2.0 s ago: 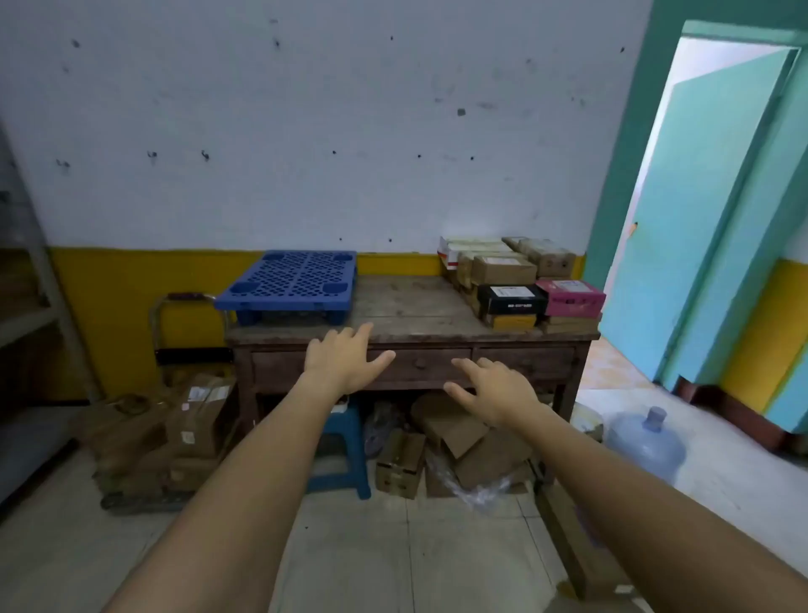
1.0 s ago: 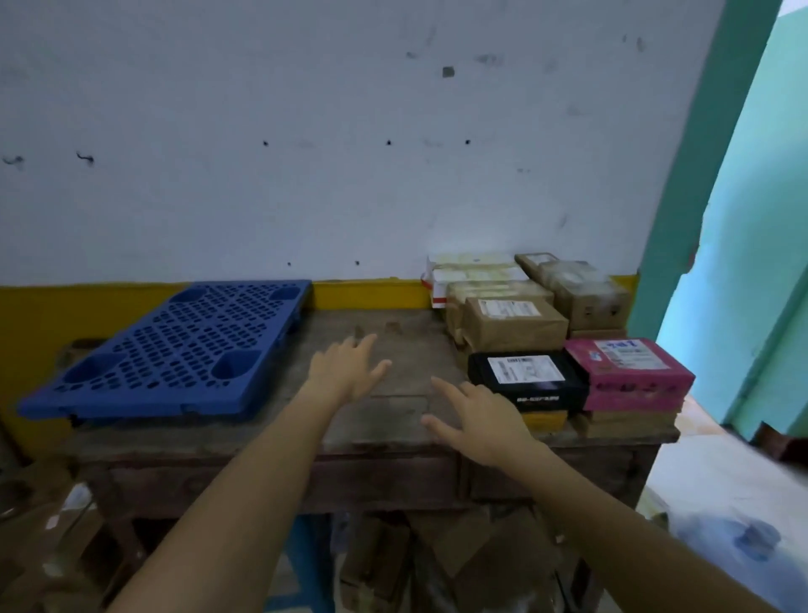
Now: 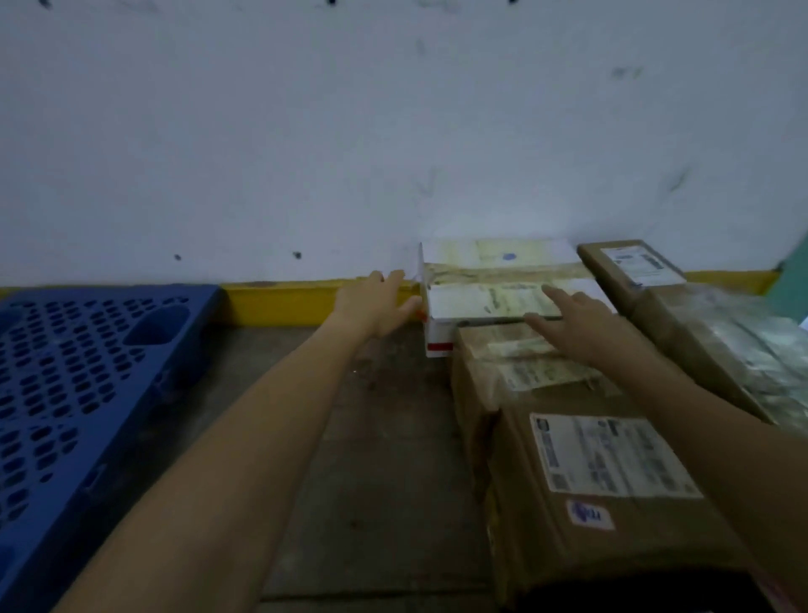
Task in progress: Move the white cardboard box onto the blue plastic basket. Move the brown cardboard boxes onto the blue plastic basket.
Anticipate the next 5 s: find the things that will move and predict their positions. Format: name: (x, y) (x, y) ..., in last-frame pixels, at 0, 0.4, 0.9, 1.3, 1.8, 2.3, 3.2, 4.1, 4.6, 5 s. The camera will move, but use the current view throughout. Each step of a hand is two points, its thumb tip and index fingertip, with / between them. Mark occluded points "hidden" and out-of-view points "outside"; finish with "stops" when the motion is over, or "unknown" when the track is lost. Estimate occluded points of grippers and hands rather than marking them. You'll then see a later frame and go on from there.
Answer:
white milk carton box with red stripe: (508, 279) (503, 285) (494, 286) (439, 264) (216, 266) outside (45, 304) (25, 299) (16, 281) (16, 281)
left hand: (418, 295)/(397, 270) (461, 291)/(442, 271) (458, 281)/(435, 259) (395, 248)/(368, 227) (152, 247)/(130, 221) outside outside outside (228, 294)/(227, 253) (494, 348)/(487, 309)
right hand: (525, 311)/(544, 279) (545, 296)/(565, 276) (531, 283)/(555, 264) (483, 254)/(508, 225) (235, 260)/(283, 230) outside/(47, 272) (11, 299)/(66, 271) (40, 296)/(72, 271) (261, 348)/(288, 299) (576, 349)/(598, 310)

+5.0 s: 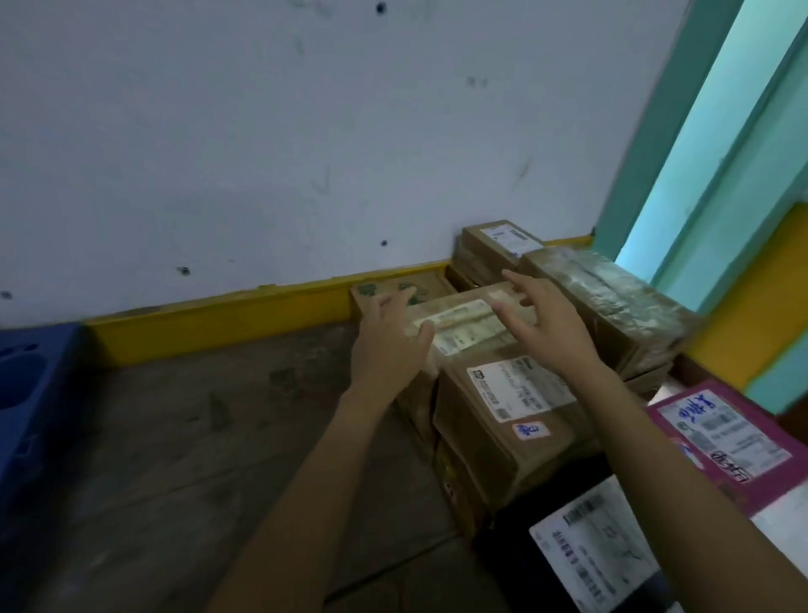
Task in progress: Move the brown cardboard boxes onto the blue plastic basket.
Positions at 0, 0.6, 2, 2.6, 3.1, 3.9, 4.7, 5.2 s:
brown box with yellowed taped label: (461, 329) (459, 329) (126, 328) outside outside outside outside outside
left hand: (428, 316)/(414, 284) (417, 322)/(401, 307) outside outside outside outside outside (49, 342)/(42, 277)
right hand: (493, 302)/(500, 269) (501, 315)/(517, 290) (181, 304)/(220, 239) outside outside outside outside (52, 477)/(100, 371)

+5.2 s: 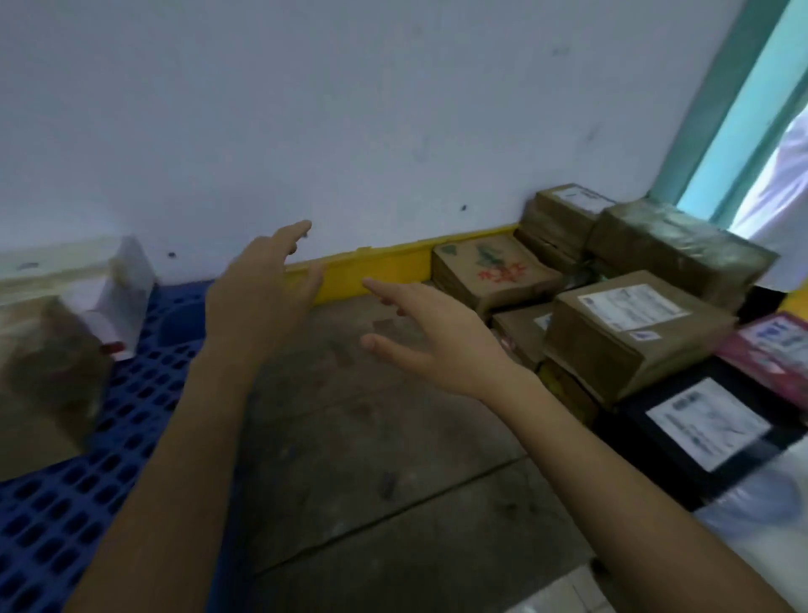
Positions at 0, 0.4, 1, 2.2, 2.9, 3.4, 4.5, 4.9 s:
brown box with white label and small sticker: (634, 329) (634, 329) (623, 321) outside outside outside outside outside
left hand: (318, 257)/(304, 212) (577, 292)/(559, 261) (576, 303)/(557, 283) outside outside outside outside (353, 415)/(311, 371)
right hand: (363, 335)/(364, 274) (641, 313)/(643, 276) (660, 314)/(660, 293) outside/(65, 403) outside outside outside (455, 499)/(420, 412)

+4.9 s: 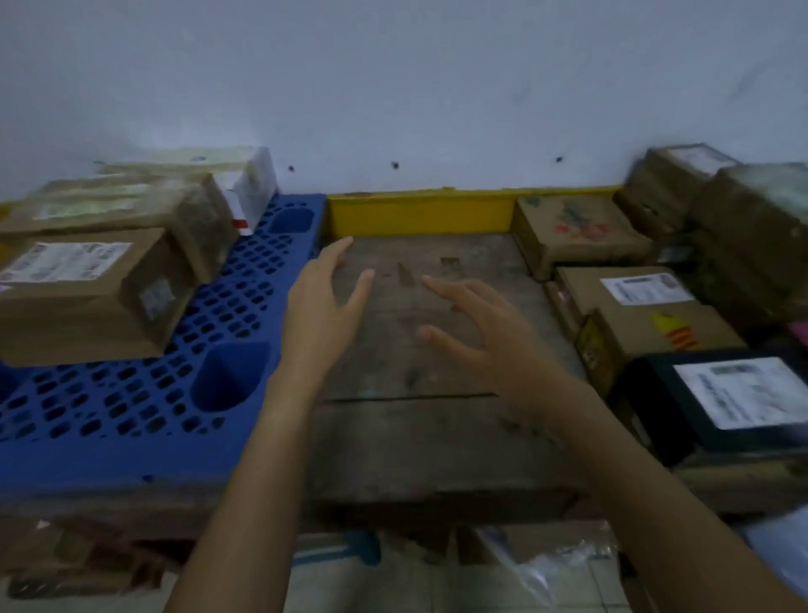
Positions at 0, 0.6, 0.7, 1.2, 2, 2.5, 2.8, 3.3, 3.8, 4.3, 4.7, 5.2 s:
black box with white label: (726, 402) (732, 399) (729, 402) (719, 401) (681, 384) (441, 336) (220, 361) outside outside outside (0, 391) outside
left hand: (370, 265)/(350, 230) (692, 377)/(655, 334) (702, 385)/(663, 341) (666, 372)/(637, 334) (625, 355)/(605, 323) (403, 316)/(369, 270) (176, 339)/(155, 291) outside outside outside outside outside
right hand: (421, 326)/(419, 272) (740, 403)/(761, 375) (737, 404)/(763, 376) (736, 392)/(769, 361) (700, 386)/(741, 348) (449, 341)/(490, 288) (227, 372)/(284, 305) outside/(55, 379) outside/(62, 359) outside/(74, 351) outside/(75, 349) (71, 389)/(118, 331)

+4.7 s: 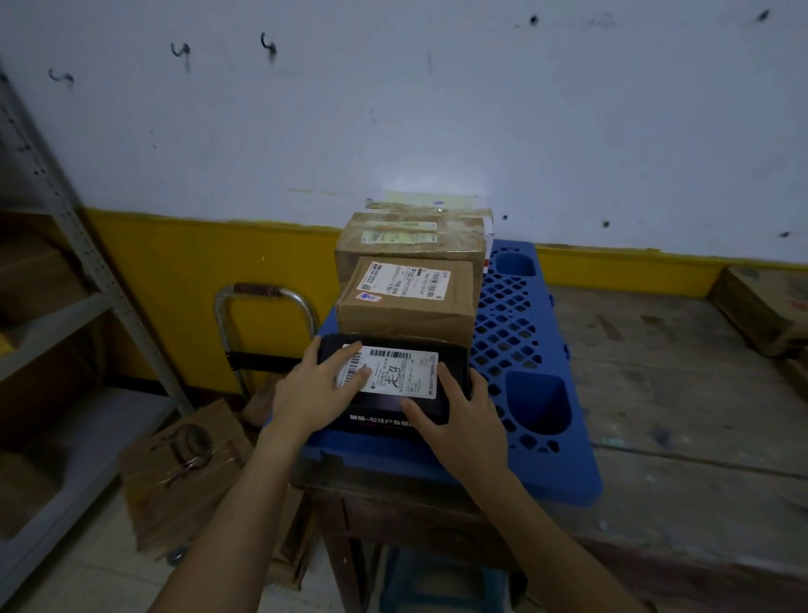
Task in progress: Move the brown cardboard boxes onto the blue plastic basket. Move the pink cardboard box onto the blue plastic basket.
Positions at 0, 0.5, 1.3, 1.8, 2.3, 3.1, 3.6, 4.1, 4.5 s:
black box with white label: (391, 382) (409, 390) hidden hidden hidden hidden hidden hidden hidden
small narrow brown box with white label: outside outside outside outside outside outside outside (636, 247) (547, 258)
left hand: (367, 366)/(358, 337) (397, 341)/(374, 312) outside outside outside outside outside (658, 203)/(630, 184) (561, 211)/(545, 194)
right hand: (404, 402)/(439, 357) (492, 393)/(496, 349) outside outside outside outside outside (686, 235)/(689, 199) (576, 239)/(590, 212)

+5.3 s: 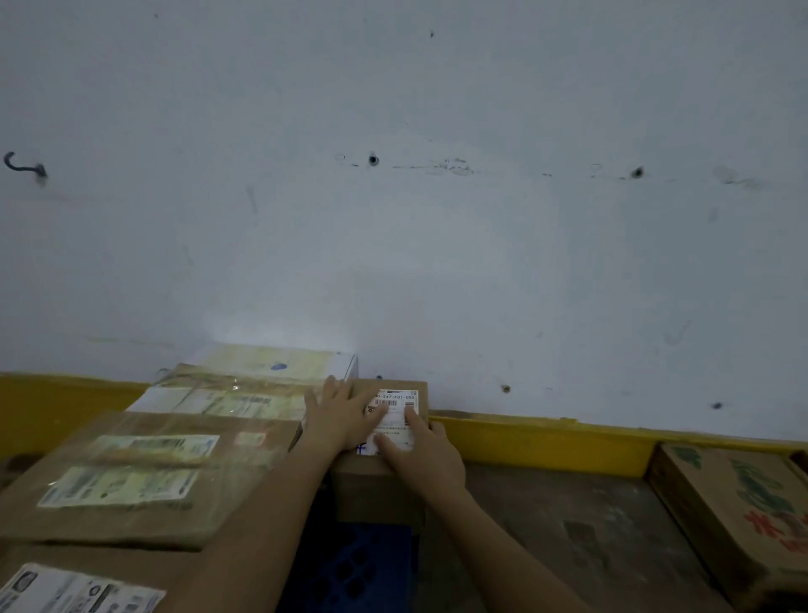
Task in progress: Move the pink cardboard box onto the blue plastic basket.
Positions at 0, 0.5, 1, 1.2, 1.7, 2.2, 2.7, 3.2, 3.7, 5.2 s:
small narrow brown box with white label: (383, 436) (381, 412) (381, 414) (379, 410) (368, 389) stops
long brown box wrapped in shiny tape: outside outside outside outside outside outside outside outside outside (506, 610)
left hand: (384, 403)/(377, 380) (382, 379)/(373, 359) (385, 376)/(373, 357) (395, 369)/(385, 352) (602, 414)/(574, 387) outside outside outside outside (452, 524)/(420, 471)
right hand: (376, 430)/(409, 396) (374, 398)/(406, 373) (387, 401)/(405, 375) (409, 410)/(421, 378) (635, 472)/(625, 419) outside outside outside outside outside/(586, 578)

